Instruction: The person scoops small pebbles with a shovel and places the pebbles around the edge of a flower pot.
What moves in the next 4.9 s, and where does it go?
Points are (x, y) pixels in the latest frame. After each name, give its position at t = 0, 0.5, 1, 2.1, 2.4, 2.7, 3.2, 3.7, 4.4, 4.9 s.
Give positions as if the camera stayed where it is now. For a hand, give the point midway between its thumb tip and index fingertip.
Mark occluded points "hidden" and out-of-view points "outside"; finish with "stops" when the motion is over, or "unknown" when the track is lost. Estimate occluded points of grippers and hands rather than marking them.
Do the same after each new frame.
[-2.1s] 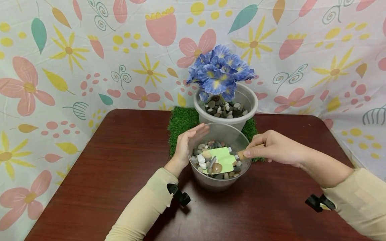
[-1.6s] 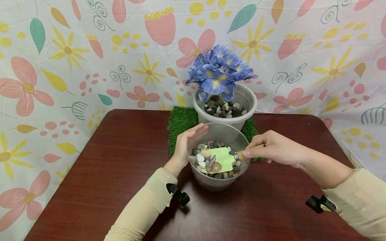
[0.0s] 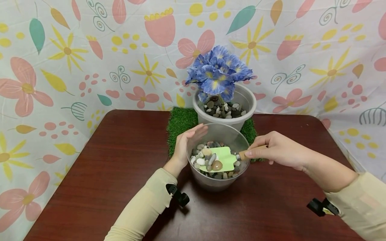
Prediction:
small green shovel with wooden handle: (229, 159) (228, 158) (227, 160) (230, 153) (230, 150) (230, 148) (231, 146) (232, 142) (236, 135) (236, 129)
scoop of small pebbles: (209, 161) (209, 160) (207, 162) (209, 151) (209, 148) (210, 146) (211, 142) (213, 137) (215, 130) (216, 124)
right hand: (252, 155) (253, 154) (250, 156) (254, 151) (254, 149) (254, 148) (254, 146) (255, 143) (258, 137) (257, 131)

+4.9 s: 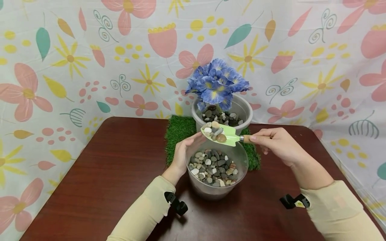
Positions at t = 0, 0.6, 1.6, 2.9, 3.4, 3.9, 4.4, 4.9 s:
small green shovel with wooden handle: (233, 137) (237, 131) (247, 124) (257, 114) (255, 109) (251, 106) (247, 103) (249, 103)
scoop of small pebbles: (214, 131) (218, 127) (230, 118) (241, 108) (239, 104) (237, 102) stops
right hand: (254, 139) (257, 134) (269, 130) (274, 117) (280, 118) (268, 111) (262, 106) (267, 107)

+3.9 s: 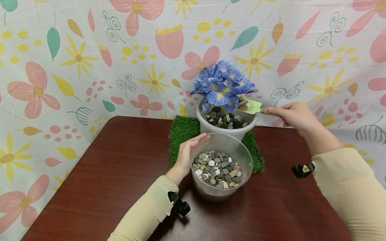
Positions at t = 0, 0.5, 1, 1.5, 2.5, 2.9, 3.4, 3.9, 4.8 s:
small green shovel with wooden handle: (256, 108) (252, 105) (254, 105) (257, 104) (261, 107) (262, 107) (264, 110) (263, 118) (260, 130)
right hand: (273, 113) (268, 108) (272, 110) (280, 109) (278, 112) (280, 112) (284, 117) (282, 124) (280, 136)

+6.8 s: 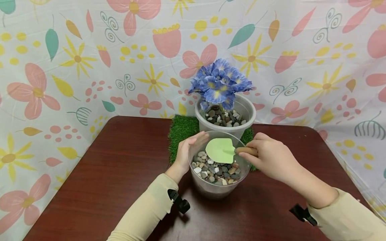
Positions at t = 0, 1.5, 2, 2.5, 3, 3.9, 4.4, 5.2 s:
small green shovel with wooden handle: (228, 151) (221, 166) (221, 169) (222, 168) (225, 166) (225, 168) (227, 163) (234, 157)
scoop of small pebbles: hidden hidden (203, 171) (204, 171) (203, 165) (203, 166) (204, 162) (212, 153)
right hand: (246, 154) (239, 169) (239, 168) (241, 168) (247, 165) (247, 168) (249, 164) (256, 159)

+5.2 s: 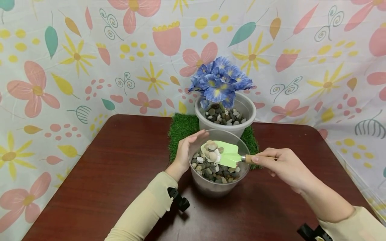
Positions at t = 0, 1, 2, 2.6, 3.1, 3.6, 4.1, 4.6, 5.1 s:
small green shovel with wooden handle: (234, 156) (234, 150) (236, 142) (239, 136) (243, 129) (248, 123) (254, 118) (257, 112) (256, 107)
scoop of small pebbles: (212, 151) (215, 144) (217, 135) (220, 128) (225, 121) (230, 116) (236, 111) (241, 105) (240, 103)
right hand: (256, 158) (256, 154) (257, 146) (260, 141) (263, 135) (268, 129) (274, 125) (275, 117) (273, 113)

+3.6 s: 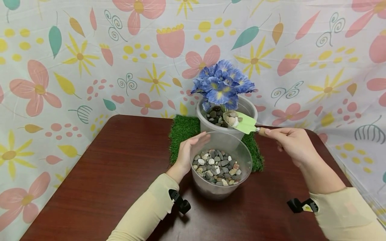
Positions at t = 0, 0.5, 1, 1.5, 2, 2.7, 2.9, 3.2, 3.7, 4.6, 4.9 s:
small green shovel with wooden handle: (250, 126) (256, 121) (259, 115) (258, 110) (257, 105) (257, 102) (258, 103) (260, 106) (260, 117) (252, 135) (246, 141)
scoop of small pebbles: (232, 118) (238, 114) (243, 108) (242, 105) (242, 104) hidden hidden hidden hidden hidden hidden
right hand: (269, 132) (276, 128) (277, 121) (275, 117) (276, 113) (273, 105) (274, 107) (275, 111) (280, 122) (272, 141) (267, 146)

